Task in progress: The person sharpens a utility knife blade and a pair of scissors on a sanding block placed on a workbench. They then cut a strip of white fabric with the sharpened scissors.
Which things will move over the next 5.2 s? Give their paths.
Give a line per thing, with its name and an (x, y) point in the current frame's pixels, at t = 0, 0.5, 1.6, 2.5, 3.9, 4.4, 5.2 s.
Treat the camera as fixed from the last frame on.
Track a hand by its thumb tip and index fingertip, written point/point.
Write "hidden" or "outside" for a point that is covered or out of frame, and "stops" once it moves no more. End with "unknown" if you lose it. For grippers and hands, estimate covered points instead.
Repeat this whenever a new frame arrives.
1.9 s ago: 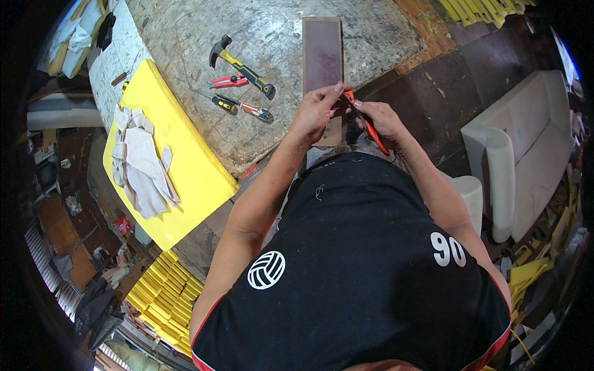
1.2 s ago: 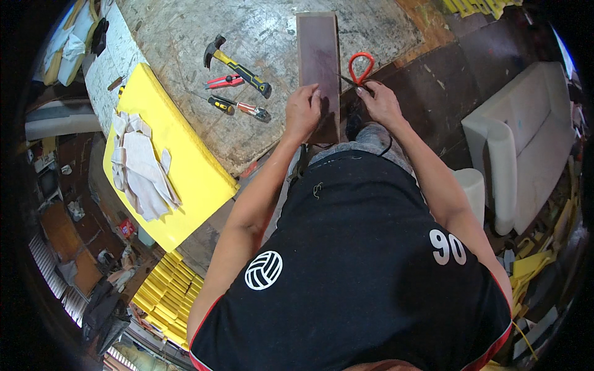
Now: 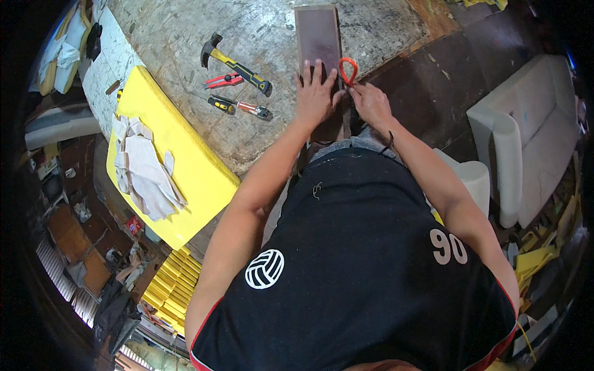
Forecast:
orange-handled scissors: (350, 87) (347, 83) (352, 99) (370, 81) (356, 105) (364, 94) (363, 88)
right hand: (353, 91)/(354, 91) (350, 86)/(351, 86) (354, 102)/(355, 100) (369, 70)/(363, 80) (348, 92)/(353, 114) (361, 76)/(351, 89) (366, 94)/(361, 75)

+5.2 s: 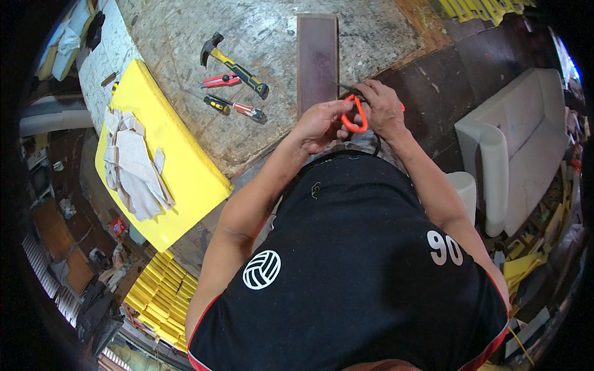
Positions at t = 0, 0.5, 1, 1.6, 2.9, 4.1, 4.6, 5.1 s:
orange-handled scissors: (358, 96) (349, 91) (346, 89) (345, 95) (343, 104) (339, 94) (342, 102) (344, 113)
left hand: (347, 100)/(356, 108) (331, 100)/(323, 82) (339, 99)/(330, 76) (335, 105)/(329, 81) (319, 110)/(328, 90) (317, 99)/(326, 77) (316, 106)/(329, 85) (318, 117)/(329, 96)
right hand: (360, 101)/(357, 82) (351, 94)/(352, 88) (347, 92)/(350, 86) (346, 98)/(349, 95) (346, 108)/(348, 107) (341, 96)/(343, 96) (344, 106)/(346, 104) (344, 114)/(346, 111)

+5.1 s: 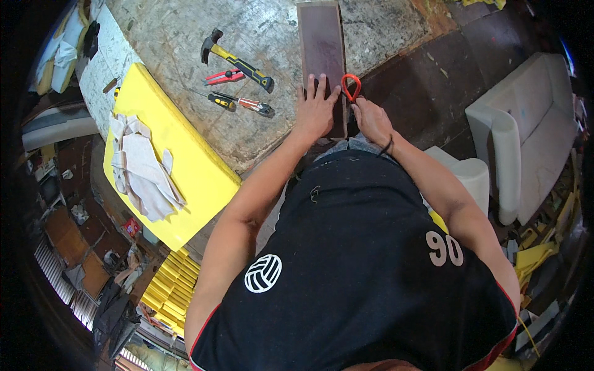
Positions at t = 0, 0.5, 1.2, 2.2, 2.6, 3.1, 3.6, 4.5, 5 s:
orange-handled scissors: (354, 102) (352, 99) (351, 64) (361, 98) (363, 100) (362, 97) (359, 92) (369, 74) (352, 89)
left hand: (327, 107)/(337, 85) (325, 111)/(337, 88) (317, 71)/(322, 47) (345, 74)/(346, 71) (345, 69)/(347, 74) (339, 65)/(346, 73) (332, 64)/(345, 74) (326, 81)/(324, 75) (345, 96)/(340, 73)
right hand: (354, 103)/(355, 100) (354, 102)/(357, 101) (353, 67)/(358, 67) (355, 80)/(354, 101) (356, 81)/(348, 103) (355, 83)/(347, 98) (355, 83)/(343, 94) (368, 75)/(371, 73) (357, 92)/(358, 90)

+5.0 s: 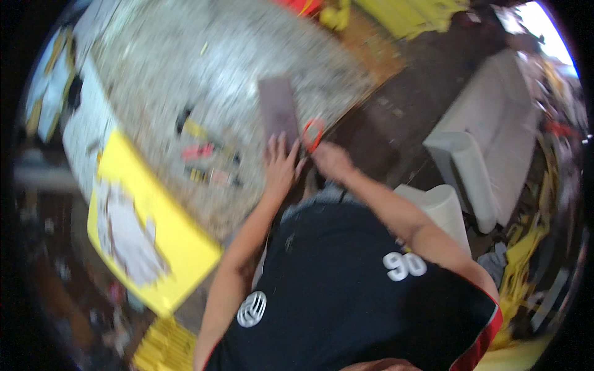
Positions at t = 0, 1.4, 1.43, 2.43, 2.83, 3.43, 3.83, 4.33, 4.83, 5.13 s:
orange-handled scissors: (312, 152) (305, 148) (305, 146) (306, 138) (308, 140) (314, 153) (315, 155) (312, 150) (308, 142) (323, 131)
left hand: (306, 159)/(300, 139) (298, 162)/(291, 141) (298, 159)/(291, 138) (300, 151)/(291, 132) (301, 152)/(293, 131) (304, 162)/(297, 141) (304, 165)/(296, 143) (303, 162)/(295, 139) (298, 149)/(289, 127) (277, 128)/(270, 117)
right hand: (317, 153)/(318, 152) (306, 153)/(310, 150) (306, 149)/(309, 146) (307, 144)/(312, 142) (309, 145)/(313, 144) (313, 154)/(317, 152) (313, 155)/(316, 153) (311, 153)/(315, 150) (309, 145)/(313, 143) (319, 123)/(315, 133)

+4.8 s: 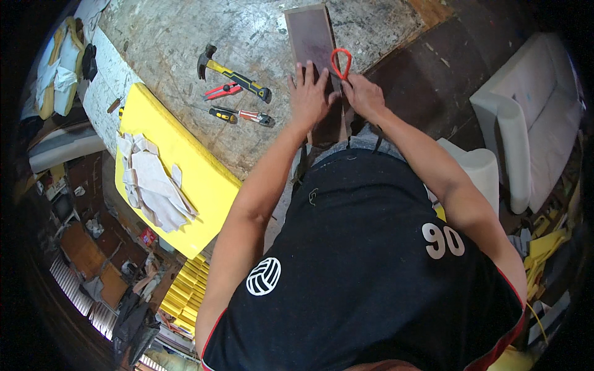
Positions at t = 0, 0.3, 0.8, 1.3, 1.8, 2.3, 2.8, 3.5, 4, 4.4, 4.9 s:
orange-handled scissors: (344, 81) (362, 69) (350, 102) (348, 103) (349, 105) (347, 104) (348, 103) (362, 76) (356, 96) (345, 84) (346, 90)
left hand: (334, 88)/(322, 64) (307, 66)/(299, 54) (326, 83)/(328, 79) (328, 81)/(334, 84) (324, 78)/(335, 86) (317, 76)/(336, 84) (318, 76)/(336, 84) (311, 84)/(315, 78) (341, 106)/(337, 85) (335, 97)/(328, 77) (336, 99)/(329, 80)
right hand: (345, 84)/(350, 82) (358, 60)/(352, 71) (352, 96)/(338, 106) (344, 91)/(343, 111) (342, 91)/(339, 109) (343, 94)/(341, 110) (344, 93)/(341, 110) (356, 75)/(359, 79) (355, 98)/(360, 97) (346, 88)/(350, 85) (346, 93)/(351, 90)

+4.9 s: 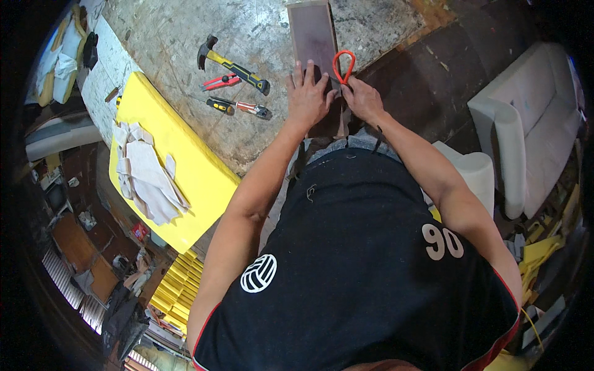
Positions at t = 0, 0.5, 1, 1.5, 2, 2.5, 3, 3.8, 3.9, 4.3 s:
orange-handled scissors: (344, 85) (345, 89) (351, 99) (352, 103) (341, 92) (332, 94) (337, 89) (343, 76) (344, 74) (334, 83)
left hand: (334, 94)/(328, 76) (335, 100)/(329, 80) (337, 109)/(333, 87) (336, 111)/(332, 89) (310, 85)/(323, 78) (312, 94)/(324, 86) (311, 85)/(324, 78) (333, 80)/(332, 63) (327, 78)/(324, 62) (318, 72)/(314, 64)
right hand: (344, 88)/(349, 87) (347, 94)/(350, 91) (349, 99)/(354, 96) (350, 102)/(354, 98) (347, 95)/(343, 81) (344, 103)/(337, 87) (350, 98)/(344, 82) (341, 92)/(339, 85) (341, 93)/(339, 90) (349, 89)/(338, 109)

